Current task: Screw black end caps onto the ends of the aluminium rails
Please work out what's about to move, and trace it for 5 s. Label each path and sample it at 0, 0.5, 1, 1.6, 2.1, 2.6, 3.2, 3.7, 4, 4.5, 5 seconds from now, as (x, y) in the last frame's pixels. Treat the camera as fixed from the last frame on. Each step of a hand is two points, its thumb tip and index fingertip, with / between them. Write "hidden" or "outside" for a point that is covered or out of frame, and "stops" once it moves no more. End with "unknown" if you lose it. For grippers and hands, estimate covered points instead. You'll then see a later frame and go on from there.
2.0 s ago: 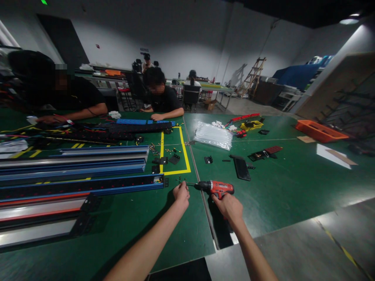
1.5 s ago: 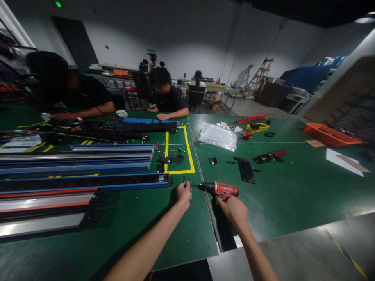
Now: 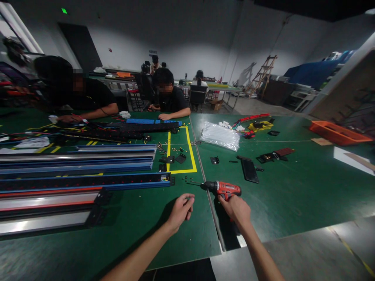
red cordless drill: (225, 189) (223, 187) (213, 180) (206, 177) stops
blue aluminium rail with black sockets: (89, 183) (94, 181) (106, 178) (109, 175) (106, 175) (104, 175) (105, 175) (104, 176) (98, 175) (86, 176) (84, 177)
small black screw: (187, 183) (186, 180) (179, 175) hidden hidden hidden hidden hidden hidden hidden hidden
left hand: (193, 197)/(193, 197) (165, 177)/(164, 172) (170, 176)/(166, 174) stops
right hand: (220, 195)/(228, 203) (218, 193)/(226, 201) (208, 185)/(215, 192) (201, 182)/(209, 188) stops

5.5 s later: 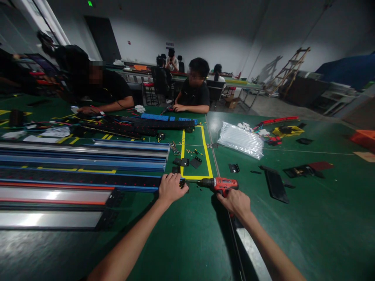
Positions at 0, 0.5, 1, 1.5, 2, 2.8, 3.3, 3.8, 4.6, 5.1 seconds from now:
blue aluminium rail with black sockets: (95, 180) (91, 179) (88, 178) (89, 179) (93, 180) (95, 181) (93, 181) (89, 181) (87, 182) (85, 181)

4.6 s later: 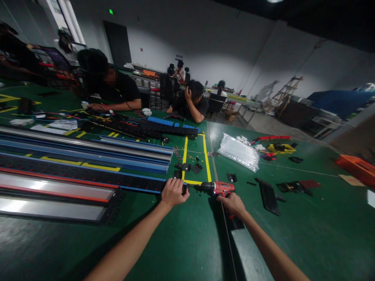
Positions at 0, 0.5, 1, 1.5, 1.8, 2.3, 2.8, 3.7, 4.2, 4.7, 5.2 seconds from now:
blue aluminium rail with black sockets: (97, 176) (95, 175) (94, 174) (92, 174) (91, 175) (93, 174) (94, 175) (93, 176) (90, 173) (94, 175) (94, 174)

